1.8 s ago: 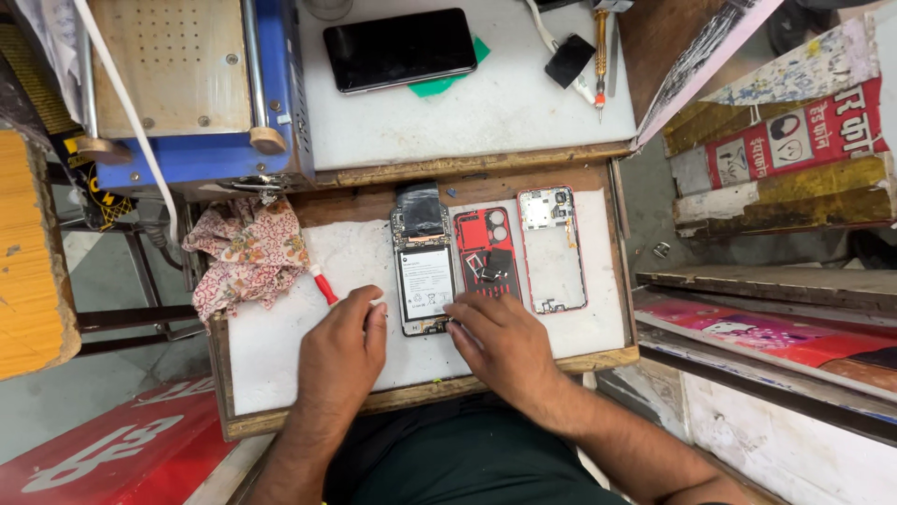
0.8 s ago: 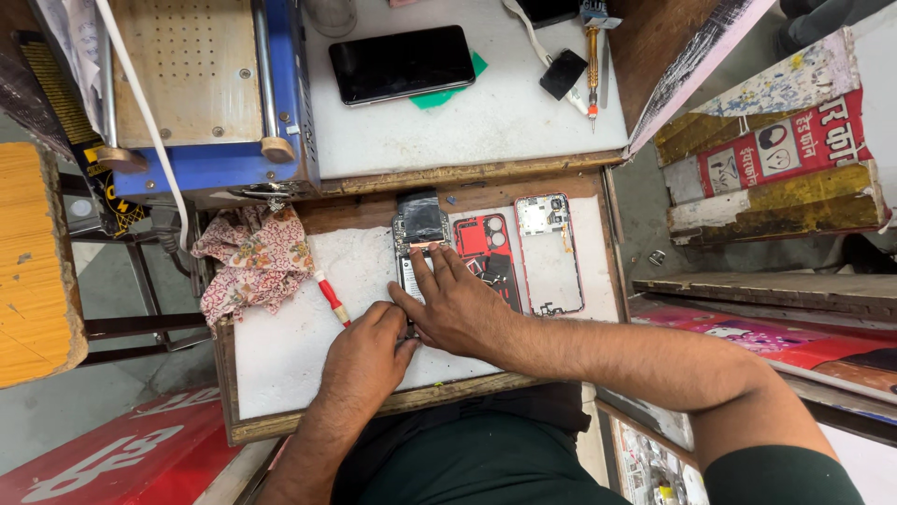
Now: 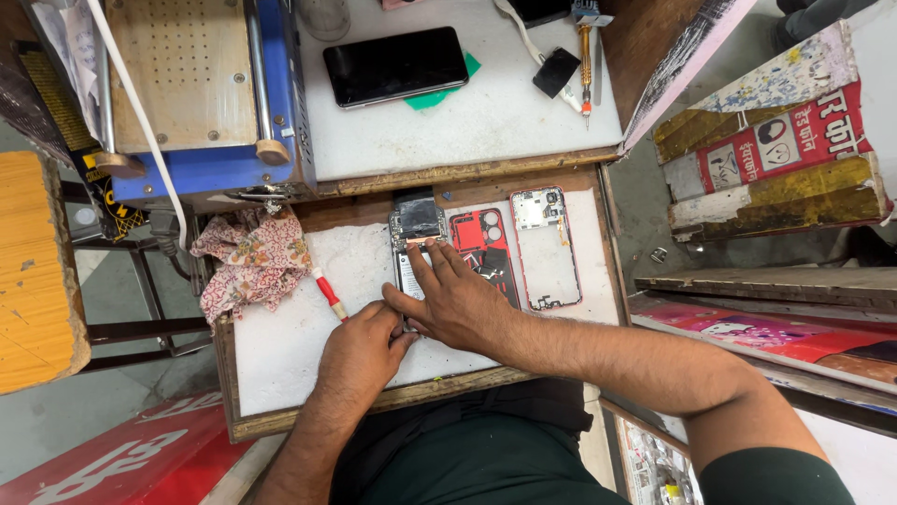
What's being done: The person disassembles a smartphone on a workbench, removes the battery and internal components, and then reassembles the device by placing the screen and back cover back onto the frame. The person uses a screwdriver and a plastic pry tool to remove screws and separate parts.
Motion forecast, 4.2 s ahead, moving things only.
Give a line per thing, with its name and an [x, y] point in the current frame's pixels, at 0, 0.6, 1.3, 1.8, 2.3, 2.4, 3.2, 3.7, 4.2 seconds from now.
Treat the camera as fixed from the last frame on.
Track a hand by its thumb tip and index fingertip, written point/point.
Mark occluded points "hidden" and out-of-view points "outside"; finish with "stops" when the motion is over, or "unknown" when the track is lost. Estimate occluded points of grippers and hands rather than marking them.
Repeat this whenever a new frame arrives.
red precision screwdriver: [336, 306] [336, 306] [319, 277] [316, 274] [312, 314] stops
left hand: [413, 340]/[397, 323] [413, 336]/[397, 323] [330, 300]/[325, 285] [328, 294]/[321, 280] [304, 271]/[292, 257] [287, 250]/[272, 235] [362, 239]/[357, 224] [361, 226]/[355, 214] [294, 214]/[274, 202]
right hand: [408, 329]/[385, 286] [407, 324]/[389, 284] [531, 136]/[532, 107] [501, 168]/[494, 147] [444, 340]/[430, 324] [435, 360]/[421, 347] [571, 153]/[575, 129] [521, 149]/[529, 120] [483, 204]/[477, 191]

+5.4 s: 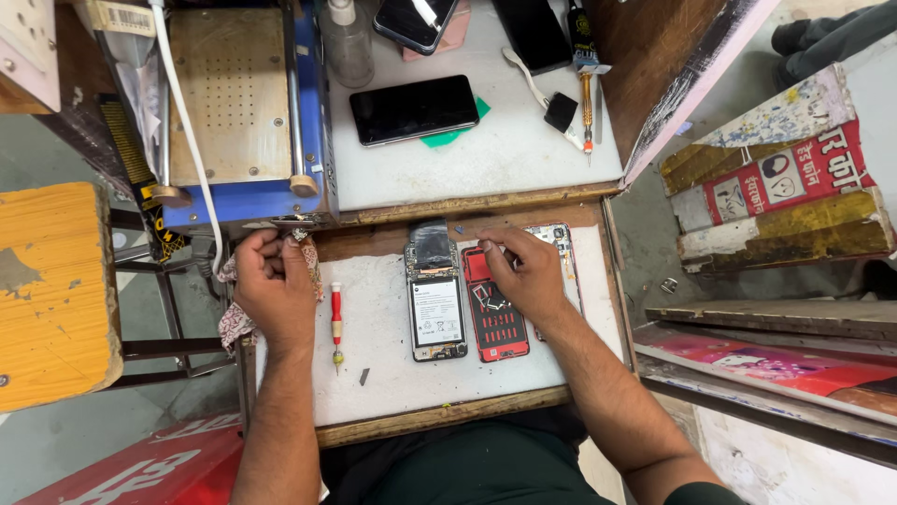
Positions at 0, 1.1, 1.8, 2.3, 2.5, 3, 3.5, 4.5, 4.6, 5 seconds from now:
opened smartphone chassis with battery: [436, 296] [436, 296] [436, 296] [436, 296] [436, 296] [436, 296] [433, 289] [495, 275] stops
left hand: [290, 238]/[275, 231] [376, 267]/[366, 261] [386, 275]/[381, 265] [398, 279]/[395, 265] [407, 286]/[403, 273] [426, 336]/[412, 302] [464, 351]/[454, 299] [494, 333]/[481, 303] [494, 332]/[485, 311] [512, 330]/[501, 320]
right hand: [488, 245]/[483, 232] [529, 217]/[526, 205] [525, 219]/[524, 208] [508, 231]/[503, 220] [482, 260]/[472, 246] [465, 279]/[435, 256] [498, 250]/[476, 222] [529, 223]/[465, 224] stops

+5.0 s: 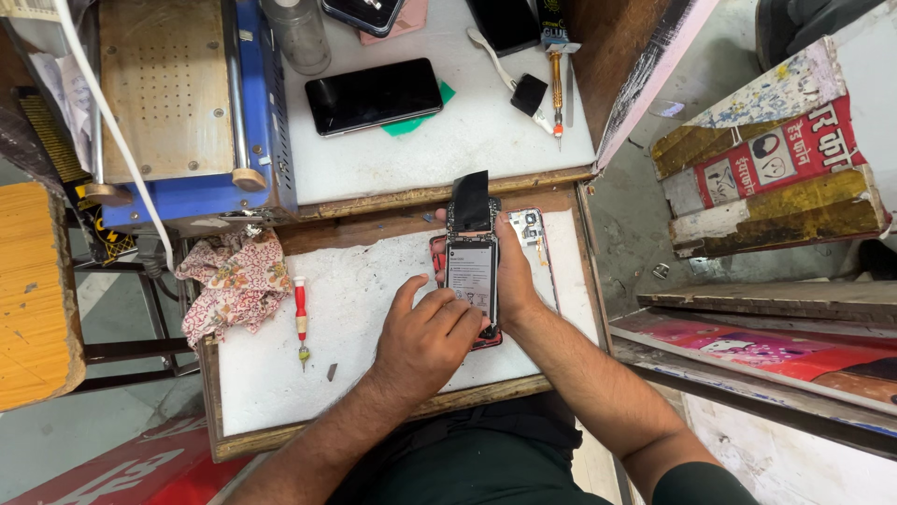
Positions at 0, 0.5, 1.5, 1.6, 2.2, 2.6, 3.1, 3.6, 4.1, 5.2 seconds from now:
floral cloth rag: [234, 283] [234, 283] [234, 283] [234, 283] [234, 283] [234, 283] [234, 283] [234, 283] [235, 261] [228, 280]
left hand: [485, 324]/[474, 313] [484, 320]/[474, 319] [479, 323]/[472, 323] [479, 322]/[471, 324] [467, 314]/[457, 302] [484, 333]/[469, 312] [480, 329]/[479, 320] [399, 286]/[388, 269] [266, 276]/[235, 257] [475, 131]/[482, 92]
right hand: [504, 214]/[442, 218] [516, 207]/[457, 208] [509, 213]/[454, 216] [507, 213]/[453, 214] [492, 223]/[459, 204] [502, 215]/[448, 220] [504, 219]/[449, 223] [513, 213]/[471, 194] [509, 207]/[450, 197] [518, 207]/[453, 199]

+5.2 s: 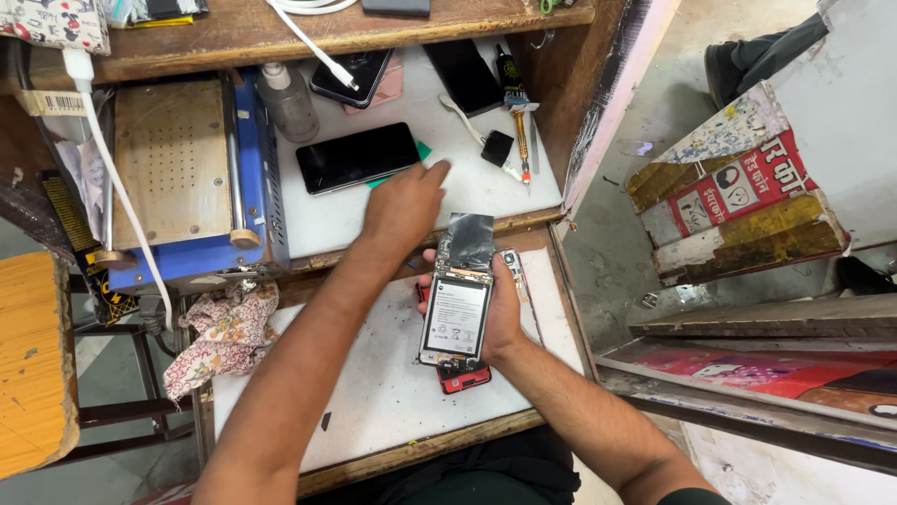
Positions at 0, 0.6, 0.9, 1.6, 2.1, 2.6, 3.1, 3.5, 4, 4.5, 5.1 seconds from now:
thin black pry card: [496, 147] [420, 156] [363, 293] [407, 318] [412, 323] [416, 327] [407, 321] [403, 321] [411, 324] [408, 319] [416, 325]
left hand: [452, 185]/[456, 152] [440, 132]/[436, 123] [360, 278]/[347, 271] [416, 318]/[411, 305] [422, 321]/[417, 315] [426, 322]/[421, 320] [425, 320]/[424, 312] [428, 318]/[425, 319] [428, 320]/[421, 321] [423, 310]/[419, 306] [430, 319]/[424, 320]
right hand: [497, 251]/[436, 247] [500, 246]/[427, 252] [504, 252]/[435, 253] [513, 258]/[445, 243] [504, 277]/[474, 237] [501, 281]/[472, 241] [506, 263]/[466, 234] [503, 267]/[462, 237] [505, 264]/[467, 234] [496, 271]/[460, 244] [507, 253]/[474, 231]

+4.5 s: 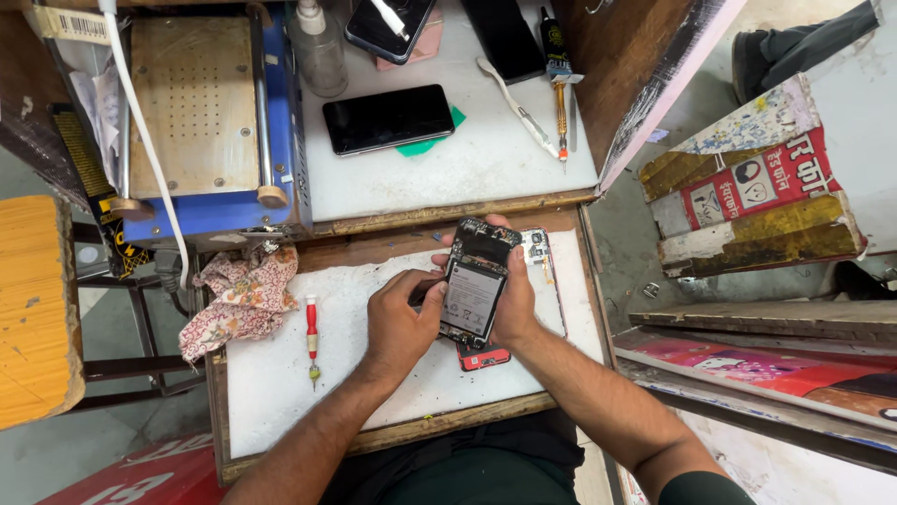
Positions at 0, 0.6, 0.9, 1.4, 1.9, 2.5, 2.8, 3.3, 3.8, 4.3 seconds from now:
opened smartphone chassis with battery: [476, 283] [488, 272] [484, 278] [488, 271] [498, 265] [483, 277] [485, 278] [487, 271] [481, 271] [399, 311]
thin black pry card: [423, 292] [433, 298] [427, 309] [435, 299] [440, 295] [418, 305] [423, 306] [427, 313] [387, 328] [358, 374]
left hand: [441, 284]/[437, 280] [447, 293]/[440, 294] [443, 306]/[436, 308] [445, 289]/[441, 290] [451, 287]/[443, 285] [437, 308]/[435, 305] [441, 309]/[441, 314] [431, 315]/[425, 310] [408, 332]/[407, 317] [374, 376]/[381, 376]
right hand: [521, 249]/[484, 218] [534, 232]/[499, 206] [530, 236]/[494, 210] [536, 233]/[496, 207] [537, 224]/[502, 199] [524, 228]/[486, 203] [519, 226]/[481, 204] [529, 225]/[463, 225] [526, 220]/[455, 214] [501, 234]/[507, 195]

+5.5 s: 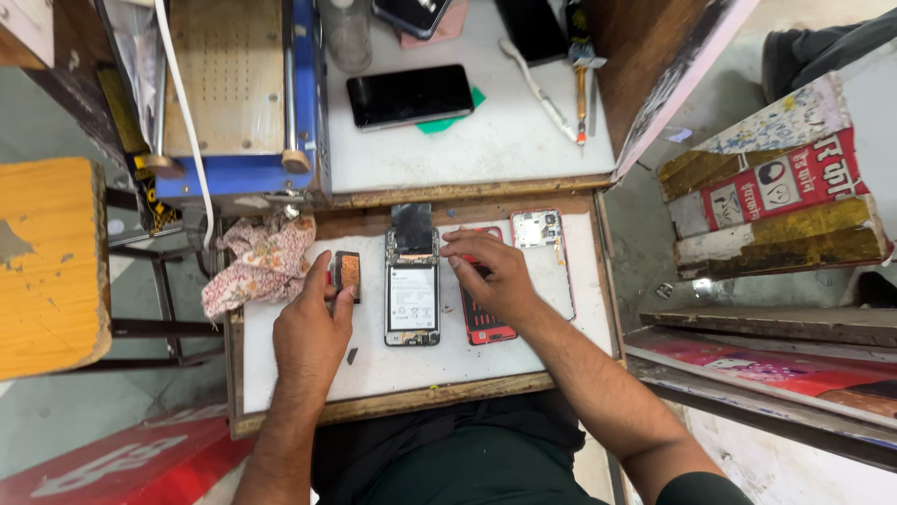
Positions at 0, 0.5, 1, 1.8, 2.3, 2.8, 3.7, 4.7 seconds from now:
metal tweezers: [593, 105] [593, 105] [524, 190] [410, 332] [362, 323] [386, 340] [402, 337] [355, 322]
left hand: [348, 292]/[324, 257] [334, 279]/[324, 262] [319, 279]/[313, 266] [397, 338]/[405, 315] [358, 325]/[357, 330] [387, 334]/[384, 330] [395, 338]/[388, 340] [359, 319]/[361, 319]
right hand: [454, 261]/[446, 250] [558, 179]/[551, 162] [594, 115]/[593, 96] [444, 348]/[440, 338] [421, 339]/[410, 293] [418, 342]/[413, 294] [416, 347]/[412, 296] [410, 346]/[406, 295]

